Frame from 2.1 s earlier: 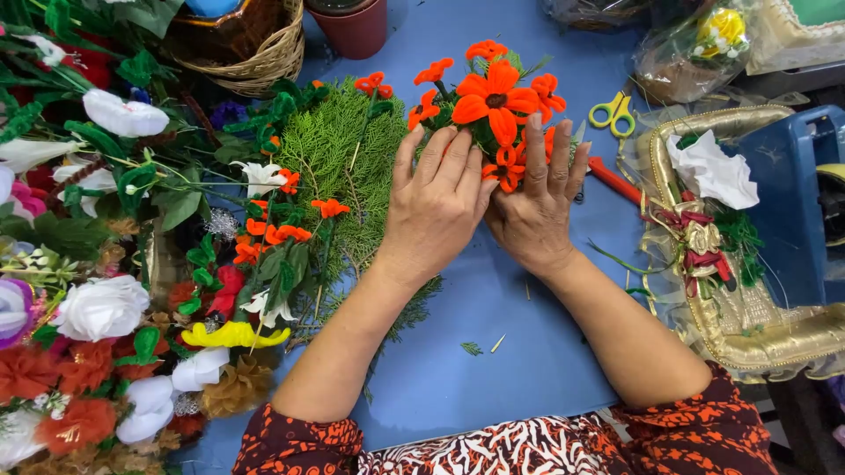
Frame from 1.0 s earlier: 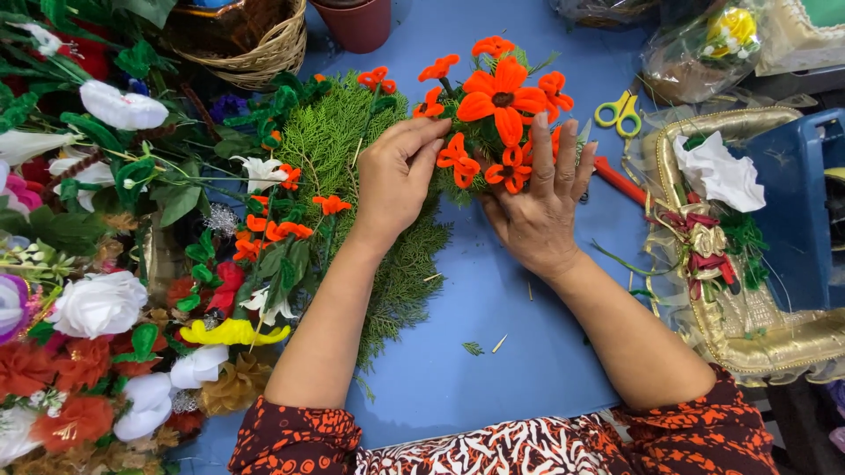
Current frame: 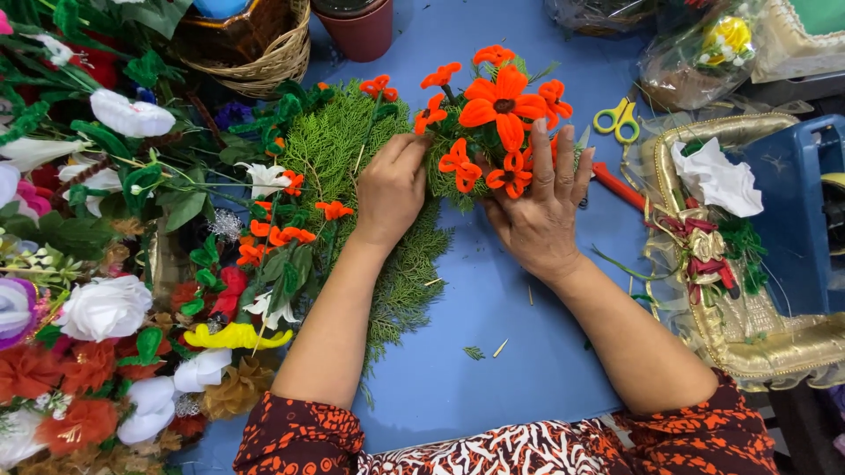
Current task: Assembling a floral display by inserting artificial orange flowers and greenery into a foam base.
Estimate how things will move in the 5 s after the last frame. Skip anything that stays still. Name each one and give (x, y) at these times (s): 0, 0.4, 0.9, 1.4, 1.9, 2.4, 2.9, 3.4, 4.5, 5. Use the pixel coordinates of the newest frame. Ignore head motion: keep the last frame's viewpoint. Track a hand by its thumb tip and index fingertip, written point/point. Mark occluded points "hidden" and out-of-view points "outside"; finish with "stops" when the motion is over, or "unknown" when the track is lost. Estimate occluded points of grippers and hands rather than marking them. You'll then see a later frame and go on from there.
left hand: (422, 153)/(430, 145) (425, 144)/(425, 138) (423, 140)/(424, 146) (420, 153)/(424, 156) (421, 149)/(424, 144) (437, 148)/(446, 127) (412, 151)/(423, 147) (420, 156)/(432, 143) (437, 150)/(418, 110) (439, 148)/(416, 130)
right hand: (482, 189)/(473, 157) (480, 188)/(475, 156) (478, 189)/(474, 159) (493, 184)/(485, 169) (489, 185)/(482, 167) (488, 187)/(478, 163) (488, 189)/(480, 164) (487, 190)/(481, 168) (481, 195)/(478, 170) (486, 217)/(483, 189)

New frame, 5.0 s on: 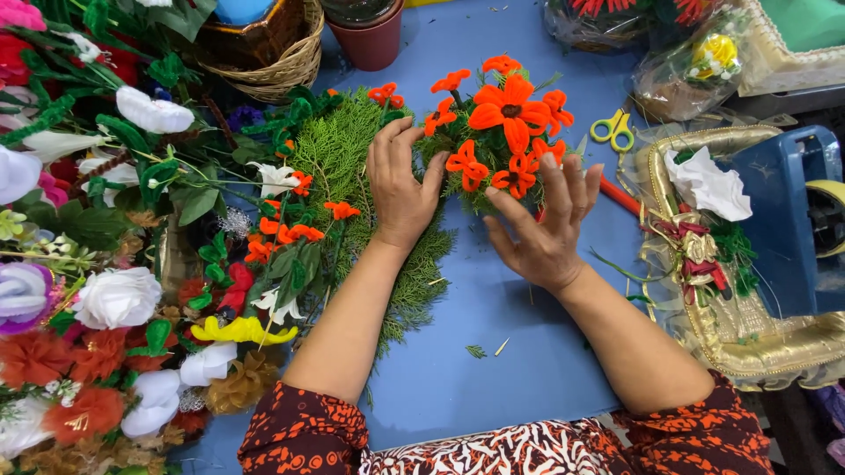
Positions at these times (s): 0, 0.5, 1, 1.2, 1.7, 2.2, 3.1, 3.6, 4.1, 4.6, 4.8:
left hand: (446, 150)/(424, 133) (444, 154)/(440, 138) (439, 165)/(447, 132) (439, 163)/(443, 127) (438, 171)/(439, 129) (458, 203)/(441, 129) (445, 174)/(439, 127) (443, 172)/(438, 128) (442, 168)/(439, 131) (428, 156)/(426, 118) (432, 172)/(427, 122)
right hand: (489, 216)/(487, 189) (600, 156)/(571, 126) (583, 148)/(556, 128) (568, 151)/(546, 136) (546, 156)/(543, 130) (545, 157)/(541, 136) stops

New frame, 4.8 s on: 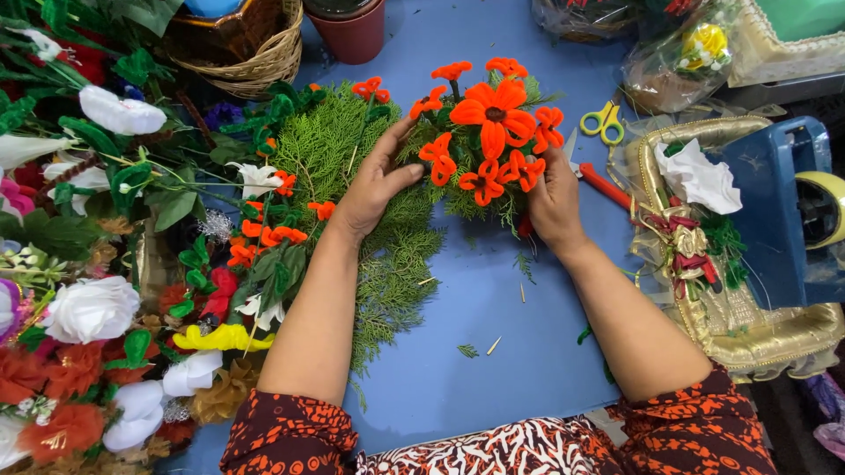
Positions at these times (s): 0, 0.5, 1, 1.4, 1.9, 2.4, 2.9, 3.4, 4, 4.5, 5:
orange flower arrangement with greenery: (487, 142) (487, 143) (479, 145) (479, 146) (469, 148) (468, 146) (456, 156) (462, 156) (461, 160) (467, 153) (478, 143)
left hand: (419, 170)/(412, 119) (445, 192)/(420, 117) (410, 175)/(409, 111) (406, 168)/(413, 115) (402, 153)/(412, 125) (406, 155)/(413, 125) (388, 156)/(405, 140) (386, 149)/(405, 135) (396, 156)/(406, 133) (394, 136)/(402, 130) (426, 190)/(409, 114)
right hand: (531, 158)/(527, 135) (524, 158)/(524, 131) (512, 171)/(518, 148) (508, 175)/(518, 140) (499, 181)/(512, 153) (483, 206)/(510, 138) (483, 199)/(513, 161) (520, 185)/(536, 138) (507, 182)/(506, 173) (522, 180)/(528, 143) (512, 174)/(536, 136)

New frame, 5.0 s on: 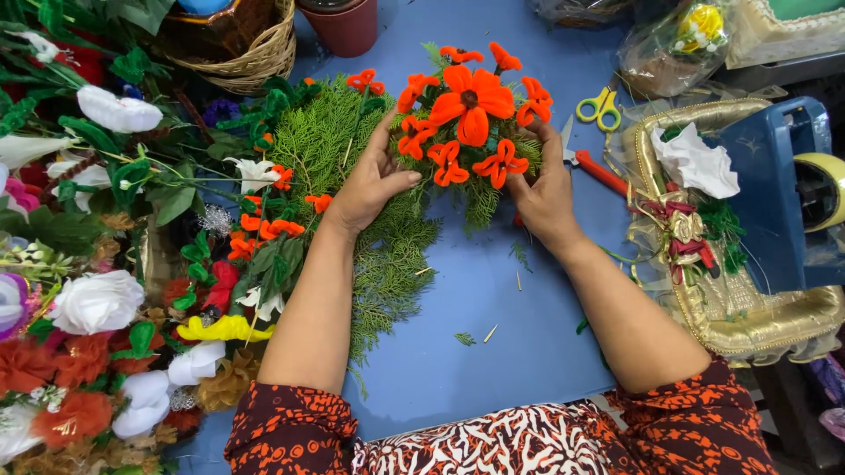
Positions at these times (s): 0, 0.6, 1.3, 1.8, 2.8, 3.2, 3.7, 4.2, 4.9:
orange flower arrangement with greenery: (470, 132) (466, 134) (465, 131) (452, 118) (458, 138) (456, 131) (456, 133) (469, 141) (469, 141)
left hand: (419, 181)/(401, 105) (443, 173)/(419, 120) (416, 170)/(379, 94) (411, 160)/(377, 101) (379, 154)/(387, 121) (370, 141)/(387, 126) (375, 140)/(391, 123) (401, 145)/(422, 128) (393, 150)/(405, 132)
right hand: (505, 163)/(528, 124) (489, 167)/(522, 124) (482, 179)/(541, 117) (537, 167)/(575, 100) (511, 163)/(512, 123) (505, 172)/(510, 133) (549, 172)/(559, 125) (480, 229)/(464, 165) (517, 202)/(494, 152)

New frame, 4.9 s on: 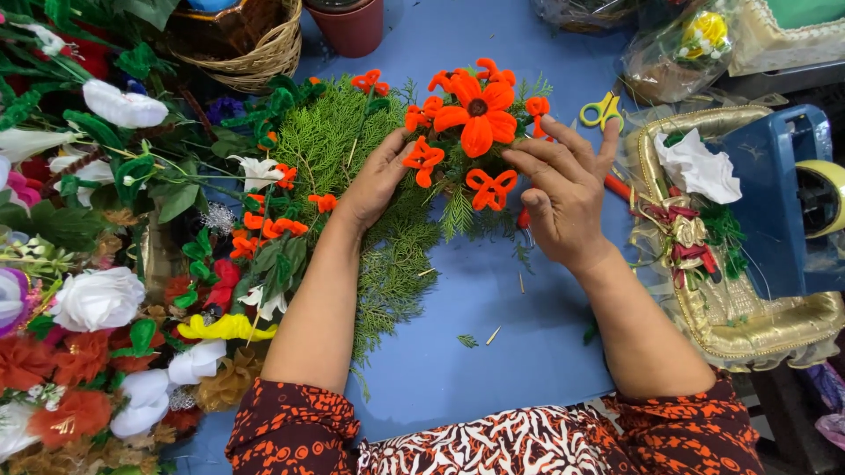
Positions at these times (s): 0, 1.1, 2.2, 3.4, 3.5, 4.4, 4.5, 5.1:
left hand: (398, 150)/(410, 132) (368, 124)/(380, 102) (494, 212)/(488, 169) (484, 205)/(477, 172) (484, 206)/(478, 172) (476, 196)/(473, 158) (457, 178)/(454, 149) (399, 177)/(396, 160)
right hand: (526, 203)/(502, 153) (533, 177)/(525, 163) (511, 169)/(505, 155) (495, 182)/(508, 195) (496, 185)/(509, 198) (592, 138)/(587, 117) (577, 139)/(581, 115) (526, 207)/(525, 207)

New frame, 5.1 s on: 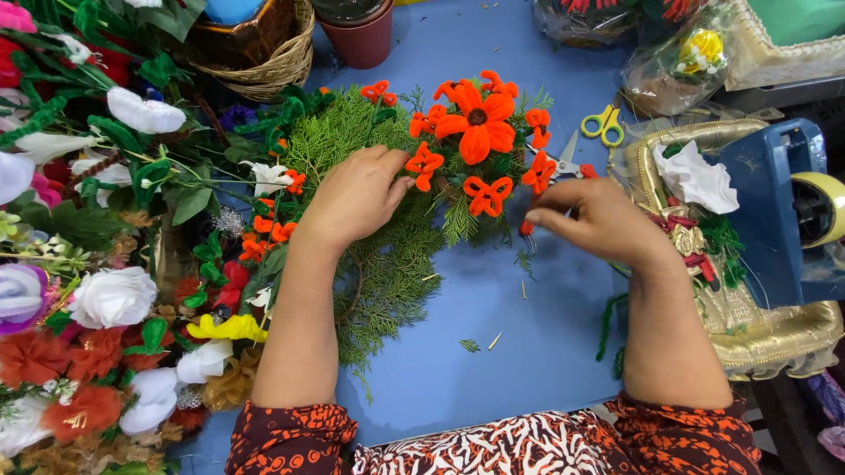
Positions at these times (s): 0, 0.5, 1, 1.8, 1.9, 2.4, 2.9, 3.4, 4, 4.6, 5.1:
left hand: (405, 185)/(403, 168) (444, 200)/(417, 135) (452, 184)/(441, 130) (430, 169)/(426, 133) (430, 167)/(425, 128) (421, 174)/(424, 146) (427, 172)/(432, 144) stops
right hand: (528, 215)/(527, 215) (508, 214)/(524, 232) (510, 200)/(520, 225) (531, 216)/(525, 211) (547, 190)/(538, 185) (567, 149)/(559, 130) (555, 146)/(552, 141) (538, 157)/(538, 155) (569, 153)/(561, 127) (550, 157)/(535, 156) (579, 152)/(538, 144)

